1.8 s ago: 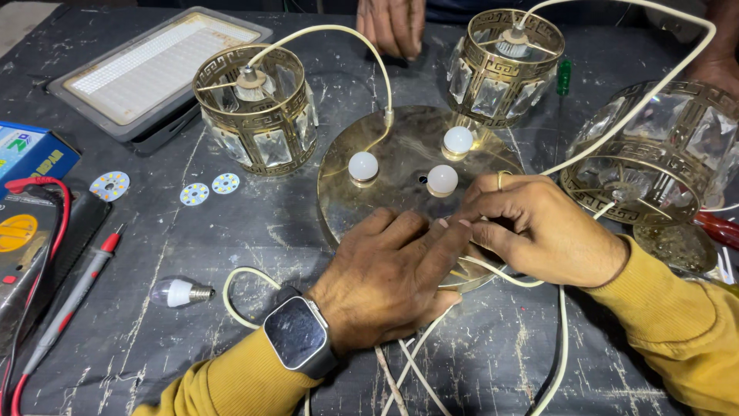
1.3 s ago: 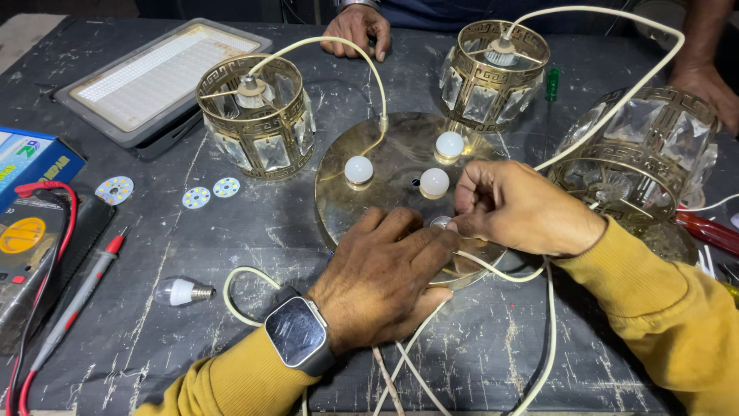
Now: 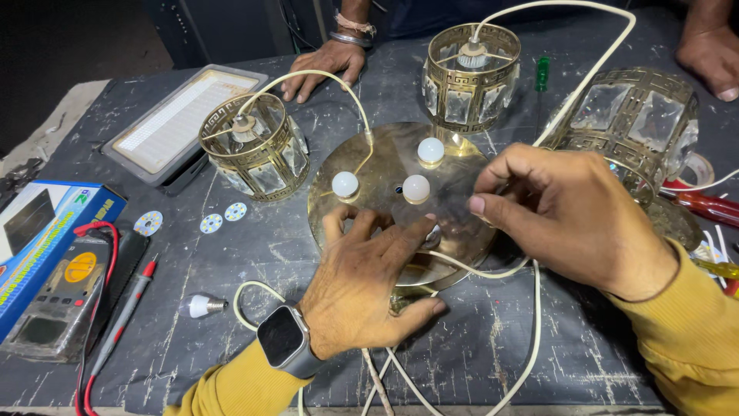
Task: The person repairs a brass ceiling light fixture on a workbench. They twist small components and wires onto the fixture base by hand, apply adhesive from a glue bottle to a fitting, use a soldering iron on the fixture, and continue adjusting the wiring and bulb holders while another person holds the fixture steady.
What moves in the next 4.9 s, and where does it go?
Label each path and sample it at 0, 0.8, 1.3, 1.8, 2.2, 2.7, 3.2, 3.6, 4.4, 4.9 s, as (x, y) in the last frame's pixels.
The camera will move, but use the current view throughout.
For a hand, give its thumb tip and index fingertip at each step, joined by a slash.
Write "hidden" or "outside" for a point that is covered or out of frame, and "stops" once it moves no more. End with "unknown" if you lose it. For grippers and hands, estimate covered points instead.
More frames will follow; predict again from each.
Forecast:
small white glue bottle with red nozzle: hidden outside outside (654, 203) (519, 227) (507, 233) (511, 234) (508, 235) (507, 228) (486, 228)
left hand: (437, 310)/(427, 220) (436, 313)/(443, 195) (435, 315)/(442, 247) (432, 308)/(433, 240) (429, 302)/(428, 241) (430, 296)/(422, 207) (430, 301)/(424, 206) (434, 301)/(423, 210) (426, 242)/(419, 211) (415, 236)/(408, 216)
right hand: (477, 207)/(480, 198) (695, 106)/(734, 82) outside unknown

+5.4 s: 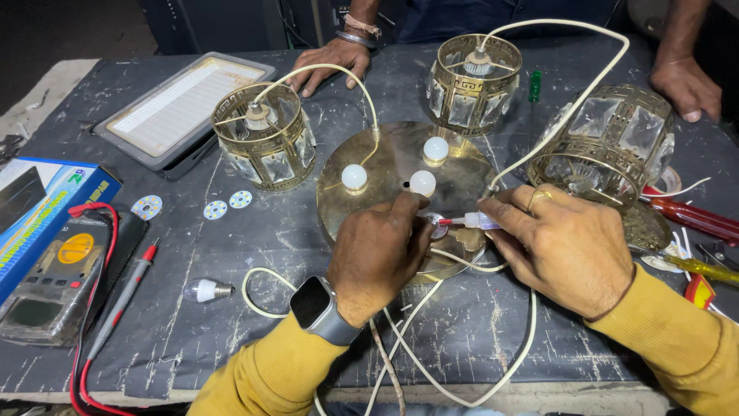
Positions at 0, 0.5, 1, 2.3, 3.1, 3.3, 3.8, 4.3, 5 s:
small white glue bottle with red nozzle: (483, 221) (478, 220) (493, 220) (551, 209) (559, 211) (560, 211) (609, 199) outside (727, 182)
left hand: (430, 228)/(422, 202) (433, 227)/(424, 200) (433, 227)/(422, 198) (418, 227)/(419, 215) (413, 231)/(419, 227) (415, 234)/(418, 230) (414, 229)/(418, 228) (415, 227)/(423, 224) (436, 227)/(433, 221)
right hand: (491, 237)/(482, 207) (488, 236)/(481, 207) (498, 235)/(491, 205) (536, 227)/(547, 188) (541, 232)/(556, 187) (542, 232)/(557, 189) (591, 219)/(615, 180) outside (734, 167)/outside

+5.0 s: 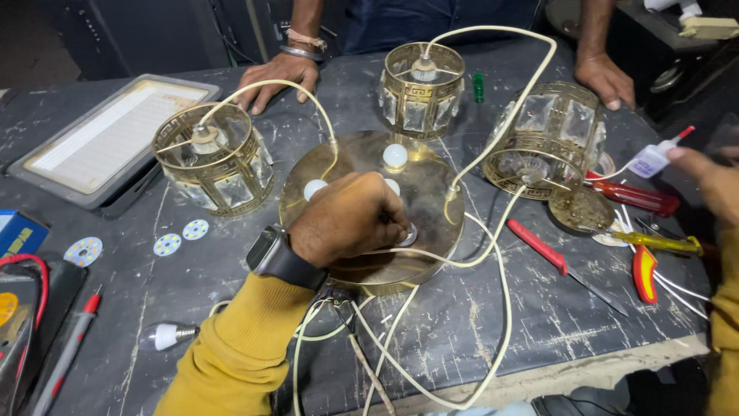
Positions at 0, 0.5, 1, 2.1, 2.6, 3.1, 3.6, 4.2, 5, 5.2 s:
left hand: (402, 233)/(399, 227) (404, 238)/(402, 231) (404, 238)/(403, 232) (400, 228)/(392, 214) (400, 213)/(394, 209) (398, 220)/(393, 212) (400, 210)/(390, 210) (397, 220)/(391, 216) (398, 221)/(389, 218) (394, 222)/(386, 219)
right hand: (649, 149)/(702, 124) (439, 294)/(427, 240) (433, 289)/(418, 239) (426, 287)/(418, 237) (427, 294)/(419, 242) (428, 304)/(420, 243) (423, 298)/(415, 241) (427, 281)/(426, 218) (424, 298)/(422, 233) (421, 304)/(419, 235)

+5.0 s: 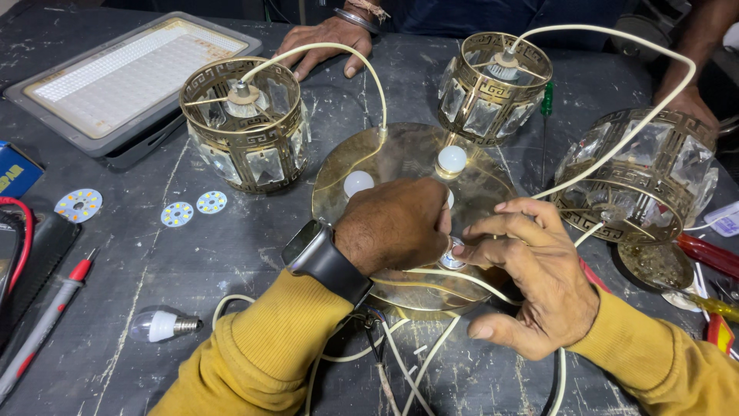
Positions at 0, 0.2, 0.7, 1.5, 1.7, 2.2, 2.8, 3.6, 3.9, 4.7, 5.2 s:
left hand: (440, 233)/(429, 227) (439, 235)/(428, 229) (398, 308)/(403, 301) (434, 229)/(436, 222) (426, 214)/(428, 205) (413, 235)/(422, 210) (424, 260)/(430, 251) (421, 271)/(427, 261) (427, 267)/(433, 251) (440, 270)/(439, 245) (420, 257)/(452, 219)
right hand: (470, 336)/(476, 257) (463, 341)/(470, 259) (466, 351)/(466, 253) (453, 346)/(466, 256) (453, 349)/(464, 255) (453, 351)/(463, 254) (453, 358)/(469, 257) (470, 344)/(472, 247) (462, 334)/(465, 245) (449, 331)/(461, 249) (449, 335)/(459, 256)

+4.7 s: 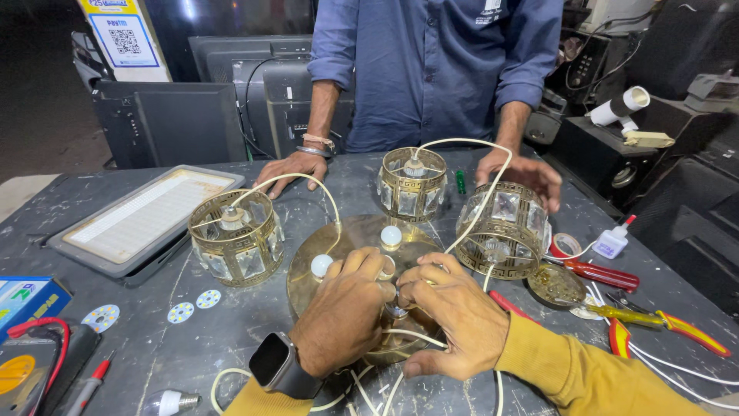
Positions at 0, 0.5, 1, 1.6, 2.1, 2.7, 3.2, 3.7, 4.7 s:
left hand: (395, 327)/(392, 307) (380, 320)/(397, 284) (389, 298)/(395, 241) (397, 303)/(403, 253) (411, 296)/(412, 268) (408, 306)/(403, 273) (400, 308)/(397, 274) (403, 312)/(395, 278) (408, 314)/(400, 272)
right hand: (410, 377)/(405, 305) (409, 379)/(404, 310) (409, 370)/(404, 304) (426, 351)/(420, 294) (441, 342)/(427, 283) (435, 342)/(425, 284) (422, 355)/(415, 294) (421, 357)/(413, 296) (432, 345)/(418, 288)

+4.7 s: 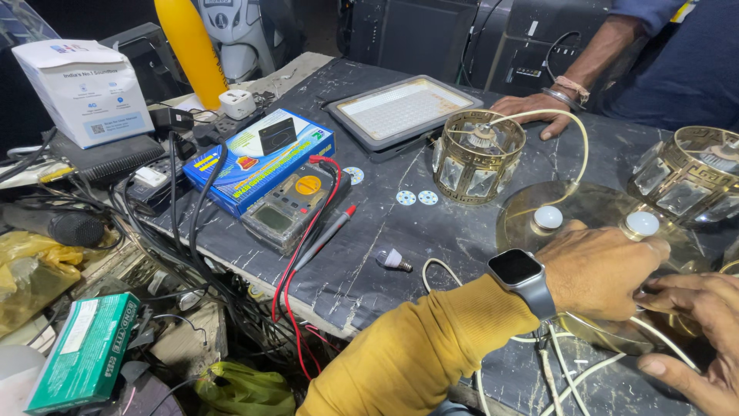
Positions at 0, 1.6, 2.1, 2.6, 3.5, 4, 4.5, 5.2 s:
left hand: (631, 318)/(644, 271) (636, 312)/(670, 288) (656, 327)/(675, 304) (648, 307)/(714, 260) (640, 289)/(707, 223) (644, 292)/(684, 210) (654, 283)/(690, 203) (649, 283)/(691, 209)
right hand: (640, 366)/(654, 299) (726, 351)/(704, 303) unknown

